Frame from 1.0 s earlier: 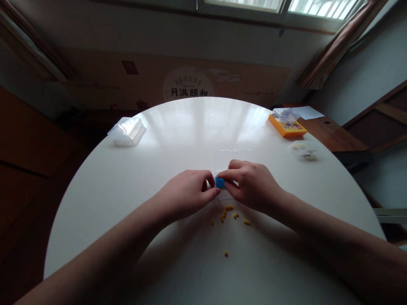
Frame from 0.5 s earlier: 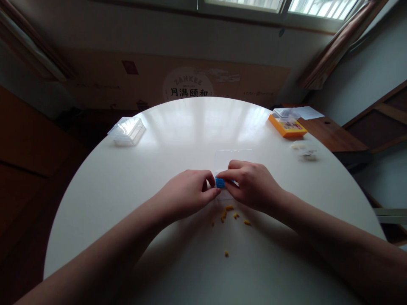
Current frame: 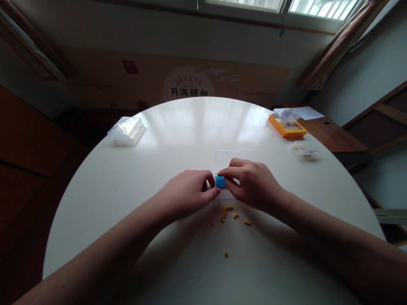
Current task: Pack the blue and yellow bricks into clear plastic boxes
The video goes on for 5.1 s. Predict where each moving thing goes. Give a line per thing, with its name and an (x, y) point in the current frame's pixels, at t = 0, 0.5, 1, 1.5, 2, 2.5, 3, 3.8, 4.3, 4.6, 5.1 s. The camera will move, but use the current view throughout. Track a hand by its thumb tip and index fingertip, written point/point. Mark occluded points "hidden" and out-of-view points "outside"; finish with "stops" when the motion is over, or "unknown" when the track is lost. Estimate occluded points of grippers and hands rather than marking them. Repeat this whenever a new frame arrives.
left hand: (221, 189)/(213, 193) (221, 189)/(213, 194) (221, 189)/(213, 194) (216, 184)/(212, 185) (225, 197)/(218, 182) (225, 199)/(213, 184) (223, 196)/(214, 181) stops
right hand: (227, 181)/(219, 179) (226, 183)/(218, 181) (226, 182)/(218, 181) (250, 173)/(240, 174) (241, 161)/(239, 136) (237, 164)/(237, 166) stops

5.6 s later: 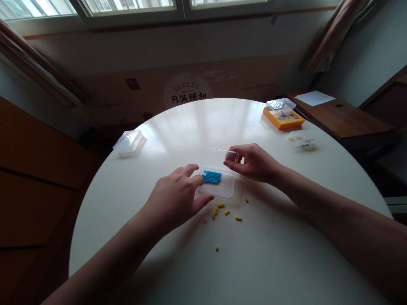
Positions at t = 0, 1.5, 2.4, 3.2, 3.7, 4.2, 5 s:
left hand: (212, 195)/(202, 187) (229, 200)/(219, 179) (218, 195)/(208, 185) (219, 200)/(210, 185) (220, 201)/(212, 188) (221, 203)/(215, 185) (223, 206)/(216, 185)

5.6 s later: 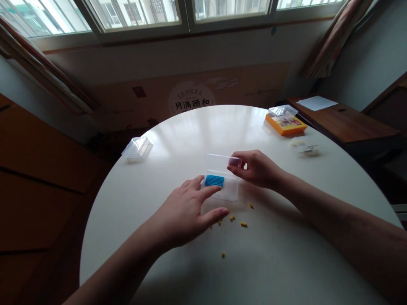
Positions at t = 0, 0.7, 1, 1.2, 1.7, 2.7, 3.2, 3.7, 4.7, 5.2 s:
block of blue bricks: (214, 181) (213, 181) (214, 180) (213, 181) (213, 181) (212, 178) (210, 179) (282, 120) stops
clear hinged plastic box: (222, 178) (220, 179) (220, 179) (219, 180) (219, 184) (219, 182) (216, 182) (290, 123) stops
left hand: (227, 212)/(222, 188) (234, 205)/(225, 182) (231, 209)/(221, 183) (208, 187)/(197, 178) (210, 185)/(213, 177) (211, 192)/(212, 187) (209, 187)/(212, 180) (192, 162)/(197, 161) (198, 168)/(202, 167) (200, 171)/(203, 171)
right hand: (230, 170)/(232, 169) (230, 171)/(231, 170) (229, 170)/(232, 169) (229, 170)/(225, 165) (231, 176)/(217, 172) (228, 195)/(217, 186) (224, 193)/(220, 184) (296, 135)/(290, 124) (289, 130)/(290, 121) (295, 126)/(289, 120)

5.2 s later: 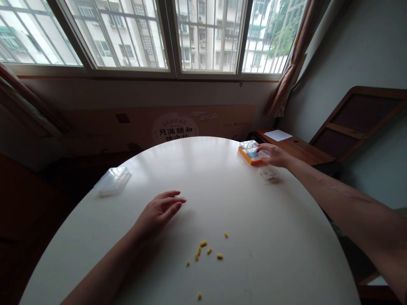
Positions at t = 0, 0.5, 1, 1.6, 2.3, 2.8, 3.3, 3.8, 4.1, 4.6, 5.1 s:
clear hinged plastic box: (113, 181) (113, 181) (113, 181) (114, 181) (150, 186) (201, 197) (201, 207) (199, 214) (207, 220) (214, 225) (206, 220)
left hand: (180, 204)/(185, 203) (180, 205)/(185, 204) (141, 192)/(142, 184) (125, 184)/(99, 179) (147, 192)/(145, 183) (196, 209)/(196, 197) (198, 220)/(196, 202) (203, 232)/(197, 201) (208, 239)/(204, 201) (205, 237)/(207, 201) (190, 217)/(203, 206)
right hand: (262, 159)/(257, 154) (262, 154)/(258, 139) (225, 182)/(224, 165) (238, 171)/(233, 168) (225, 177)/(225, 177) (219, 207)/(212, 178) (215, 220)/(207, 186) (217, 233)/(205, 193) (218, 198)/(206, 191) (215, 203)/(198, 200) (221, 218)/(204, 190)

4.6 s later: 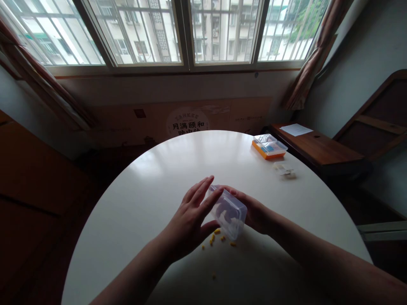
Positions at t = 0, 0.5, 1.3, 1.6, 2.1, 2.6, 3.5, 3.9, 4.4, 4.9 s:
clear hinged plastic box: (227, 213) (220, 207) (211, 203) (211, 204) (211, 204) (212, 202) (207, 199) (210, 190) (212, 189) (216, 193)
left hand: (218, 222)/(222, 189) (205, 203)/(217, 194) (206, 210)/(213, 196) (208, 212)/(213, 197) (210, 208)/(212, 197) (209, 206)/(212, 196) (195, 185)/(190, 177) (197, 192)/(188, 171) (203, 199)/(205, 179) (201, 204)/(203, 183)
right hand: (229, 191)/(212, 188) (235, 205)/(218, 179) (221, 215)/(215, 181) (220, 217)/(217, 179) (220, 215)/(218, 179) (219, 214)/(217, 180) (224, 226)/(213, 184) (225, 216)/(219, 176) (225, 212)/(221, 176) (225, 213)/(220, 187)

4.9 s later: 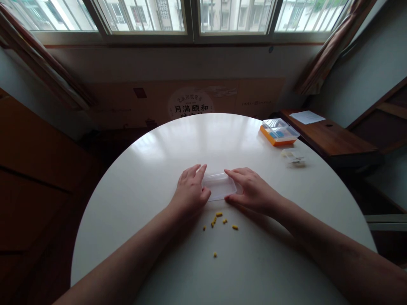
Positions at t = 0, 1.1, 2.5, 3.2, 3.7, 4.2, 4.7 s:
small yellow brick: (219, 214) (219, 214) hidden hidden (219, 189) (219, 187) (222, 184)
left hand: (202, 188)/(205, 167) (208, 186)/(208, 184) (218, 212)/(222, 220) (220, 212)/(216, 221) (217, 188)/(217, 190) (219, 187)/(219, 189) (208, 187)/(209, 182)
right hand: (227, 197)/(223, 171) (230, 191)/(226, 180) (235, 180)/(234, 180) (231, 183)/(229, 182) (223, 191)/(221, 188) (222, 191)/(222, 189) (225, 183)/(226, 184)

